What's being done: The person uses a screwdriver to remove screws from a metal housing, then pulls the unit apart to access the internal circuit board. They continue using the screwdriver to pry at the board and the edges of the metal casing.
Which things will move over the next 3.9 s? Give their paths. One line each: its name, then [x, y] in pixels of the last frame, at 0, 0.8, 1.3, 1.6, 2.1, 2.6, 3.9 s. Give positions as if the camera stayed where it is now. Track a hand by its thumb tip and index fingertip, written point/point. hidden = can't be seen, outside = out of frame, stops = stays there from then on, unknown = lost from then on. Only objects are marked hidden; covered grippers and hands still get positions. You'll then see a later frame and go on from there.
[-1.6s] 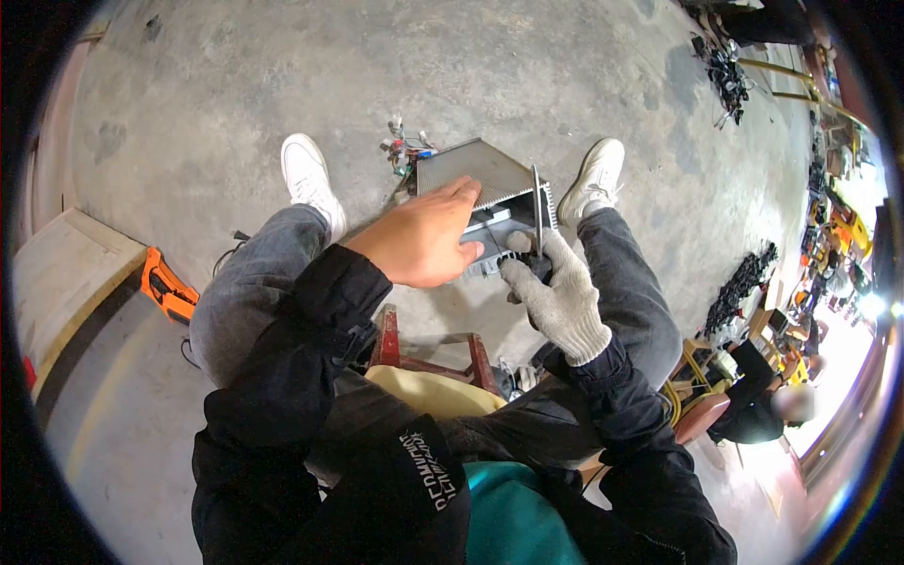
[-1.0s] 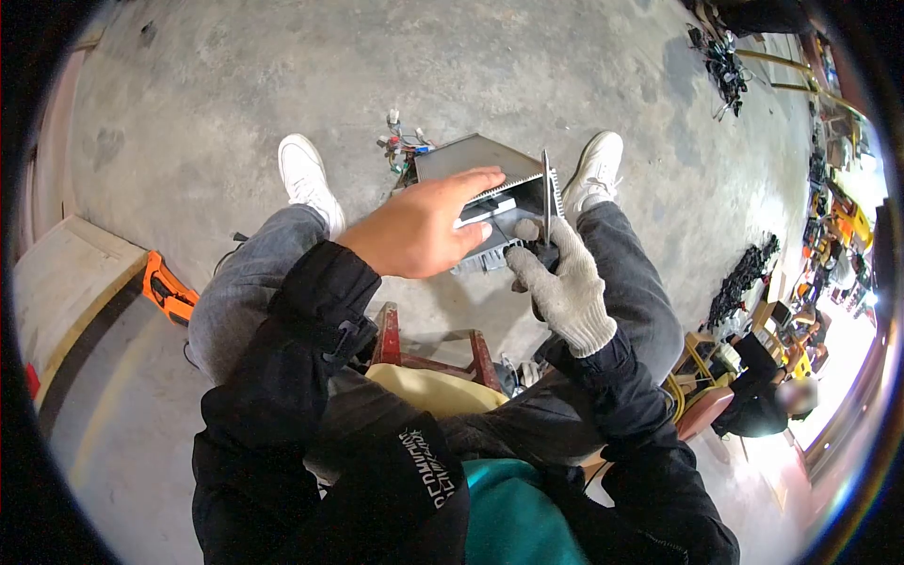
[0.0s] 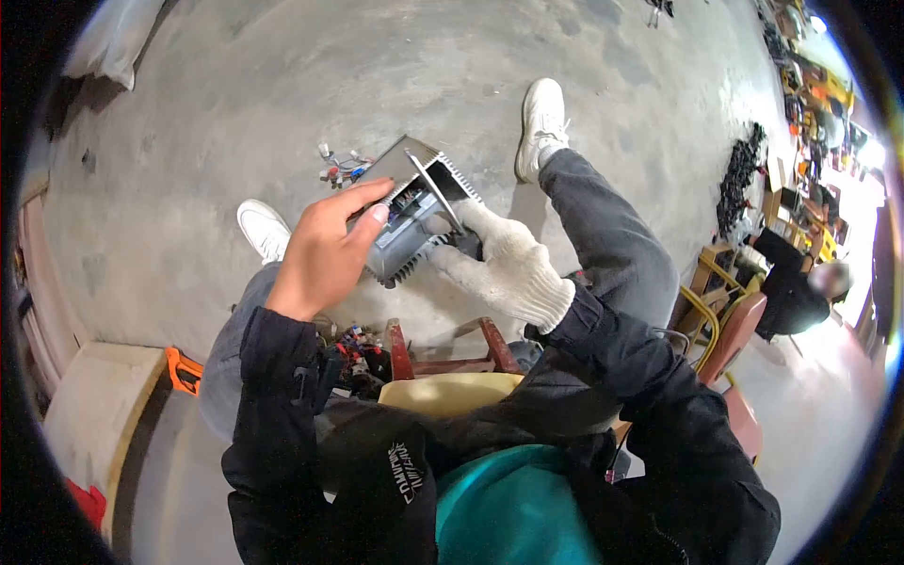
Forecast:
screwdriver with red and black handle: [452, 216] [436, 229] [429, 231] [432, 230] [433, 229] [434, 230] [430, 221]
left hand: [380, 209]/[385, 187] [374, 202]/[370, 187] [378, 200]/[378, 182] [380, 199]/[380, 179] [379, 197]/[377, 178] [378, 197]/[376, 182] [344, 185]/[342, 188]
right hand: [442, 256]/[444, 223] [434, 264]/[431, 233] [433, 266]/[429, 232] [435, 265]/[429, 228] [437, 266]/[426, 227] stops

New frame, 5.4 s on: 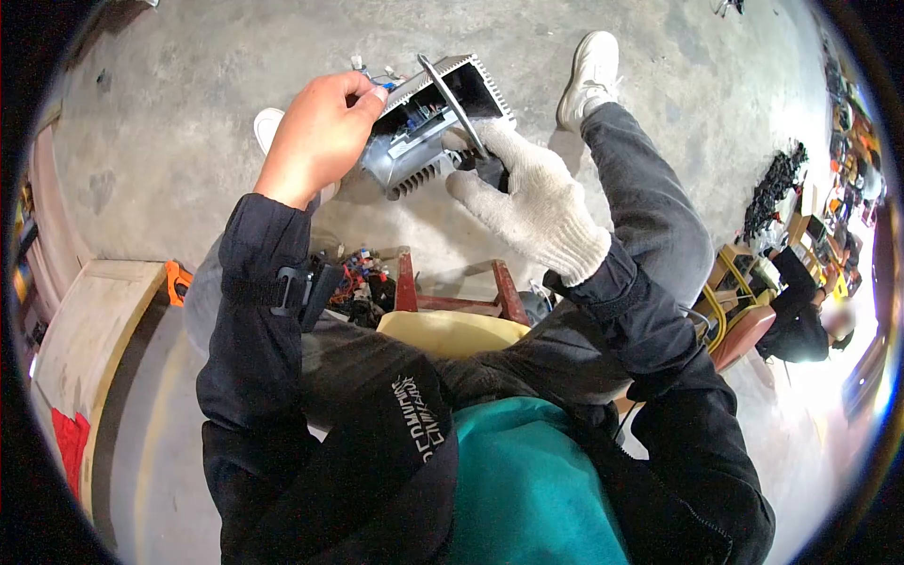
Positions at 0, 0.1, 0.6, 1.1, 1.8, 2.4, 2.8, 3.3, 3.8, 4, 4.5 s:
finned metal housing with wires: [432, 124] [434, 124] [433, 123] [430, 118] [423, 117] [422, 121] [422, 122] [418, 124] [415, 120] stops
left hand: [380, 95]/[369, 109] [380, 93]/[369, 107] [382, 89]/[375, 102] [364, 90]/[363, 103] [357, 102]/[355, 117] [358, 111]/[353, 121] [358, 110]/[350, 123] [349, 50]/[355, 111] [307, 29]/[348, 82] [307, 27]/[344, 82] [293, 21]/[332, 64]

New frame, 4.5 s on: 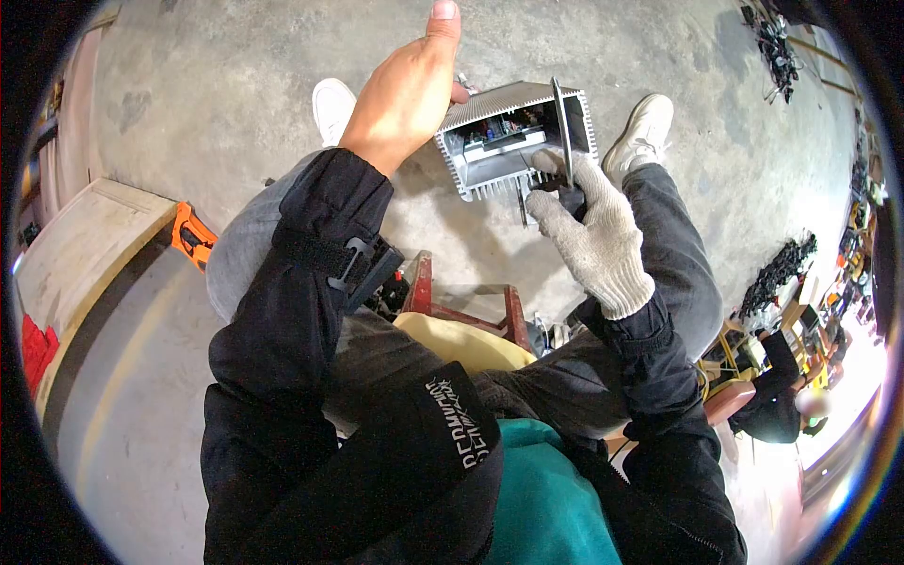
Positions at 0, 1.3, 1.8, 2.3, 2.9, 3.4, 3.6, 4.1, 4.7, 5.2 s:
finned metal housing with wires: [513, 137] [524, 136] [522, 130] [517, 119] [518, 116] [509, 128] [507, 131] [511, 125] [498, 109] [484, 86]
screwdriver with red and black handle: [566, 151] [570, 149] [628, 211] hidden hidden [564, 185] [608, 218] [643, 256] [628, 307] [588, 296]
rectangular metal end cover plate: [527, 201] [527, 201] [527, 201] [527, 201] [534, 184] [538, 219] [566, 230] [573, 250] [571, 291] [554, 296]
left hand: [443, 2]/[440, 56] [486, 108]/[484, 94] [479, 95]/[475, 91] [472, 90]/[469, 83] [469, 90]/[462, 82] [462, 103]/[461, 96] [469, 108]/[466, 98] [476, 100]/[467, 91] [466, 73]/[455, 66] [430, 33]/[419, 35]
right hand: [535, 199]/[542, 160] [538, 185]/[546, 149] [602, 203]/[605, 196] [528, 209]/[543, 209] [525, 193]/[527, 187] [549, 198]/[556, 198] [584, 210]/[591, 213] [606, 237]/[617, 219] [595, 288]/[600, 280] [564, 295]/[569, 291]

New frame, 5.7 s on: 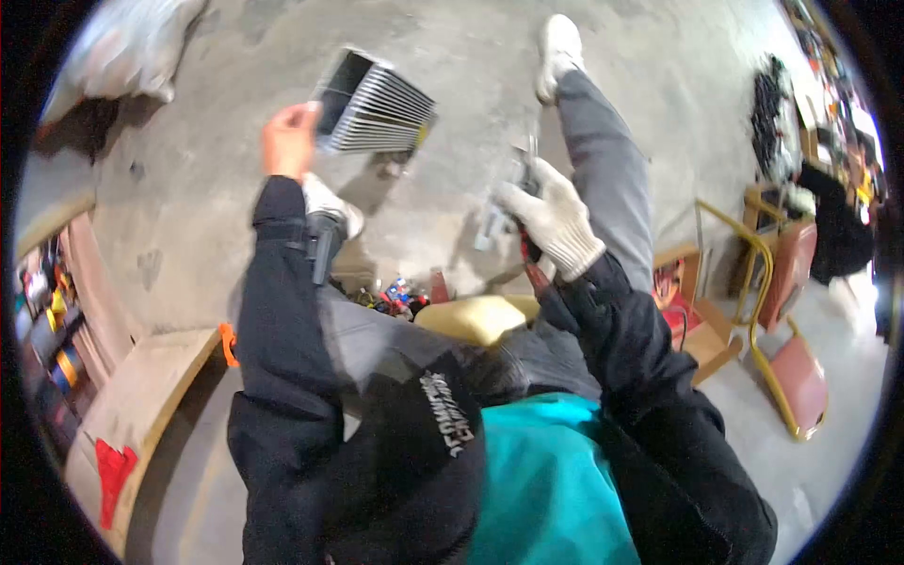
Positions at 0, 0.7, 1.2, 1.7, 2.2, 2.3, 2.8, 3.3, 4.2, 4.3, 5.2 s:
finned metal housing with wires: [373, 105] [397, 137] [403, 128] [409, 126] [416, 126] [416, 125] [413, 117] [408, 114] stops
screwdriver with red and black handle: [531, 198] [518, 151] [473, 125] [465, 112] [505, 95] [502, 97] [481, 92] [475, 87] [472, 91] stops
rectangular metal end cover plate: [500, 202] [495, 170] [440, 161] [431, 154] [446, 138] [441, 138] [434, 126] [424, 117] [417, 113] stops
left hand: [317, 104]/[314, 111] [428, 148]/[425, 149] [425, 140]/[410, 134] [414, 134]/[403, 130] [411, 134]/[402, 130] [411, 133]/[402, 130] [382, 129]/[376, 125] [410, 145]/[374, 141] [390, 138]/[352, 138] [387, 137]/[349, 136] [371, 127]/[355, 130]
right hand: [504, 189]/[515, 191] [486, 145]/[498, 149] [438, 123]/[449, 130] [428, 110]/[446, 122] [459, 98]/[481, 89] [459, 107]/[483, 84] [438, 107]/[460, 86] [434, 95]/[456, 78] [437, 98]/[452, 72] [440, 100]/[456, 72] [441, 113]/[447, 75]

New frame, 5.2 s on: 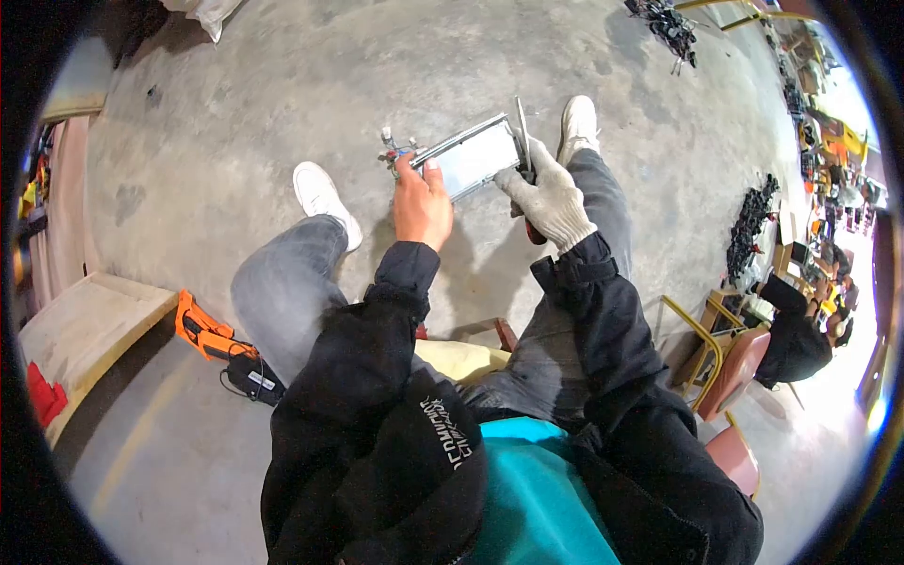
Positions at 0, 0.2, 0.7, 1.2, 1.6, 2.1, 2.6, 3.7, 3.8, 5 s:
screwdriver with red and black handle: [530, 168] [531, 168] [530, 163] [533, 158] [533, 147] stops
right hand: [503, 174]/[515, 140] [503, 175]/[513, 138] [500, 174]/[513, 138] [503, 166]/[514, 139] [505, 151]/[510, 129] [502, 149]/[509, 122] [501, 151]/[511, 120] [504, 145]/[511, 123] stops

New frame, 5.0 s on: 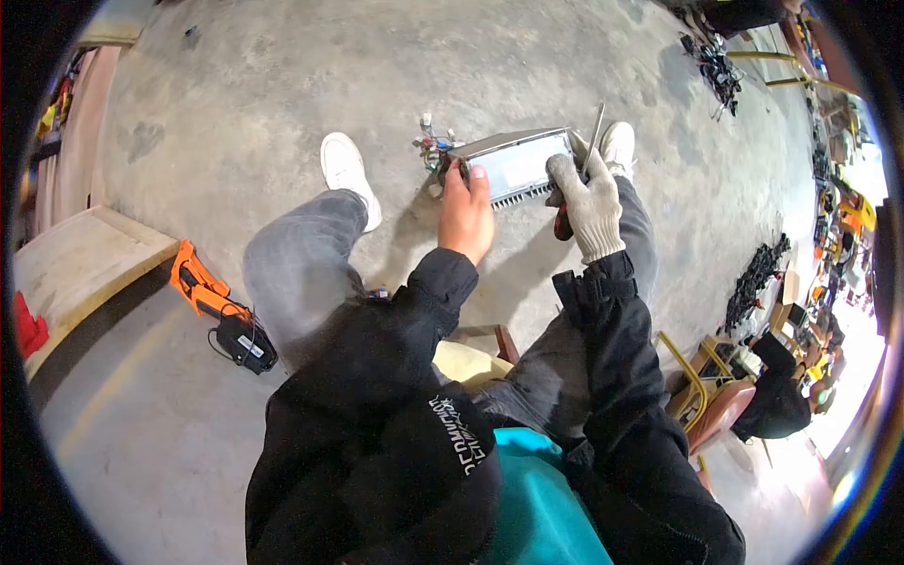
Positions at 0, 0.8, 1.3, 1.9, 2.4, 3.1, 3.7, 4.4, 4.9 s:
left hand: [477, 165]/[458, 157] [458, 165]/[468, 159] [456, 165]/[469, 158] [456, 165]/[467, 157] [456, 165]/[467, 157] [461, 163]/[468, 155] [460, 163]/[466, 156] [455, 163]/[468, 155] [492, 174]/[473, 155]

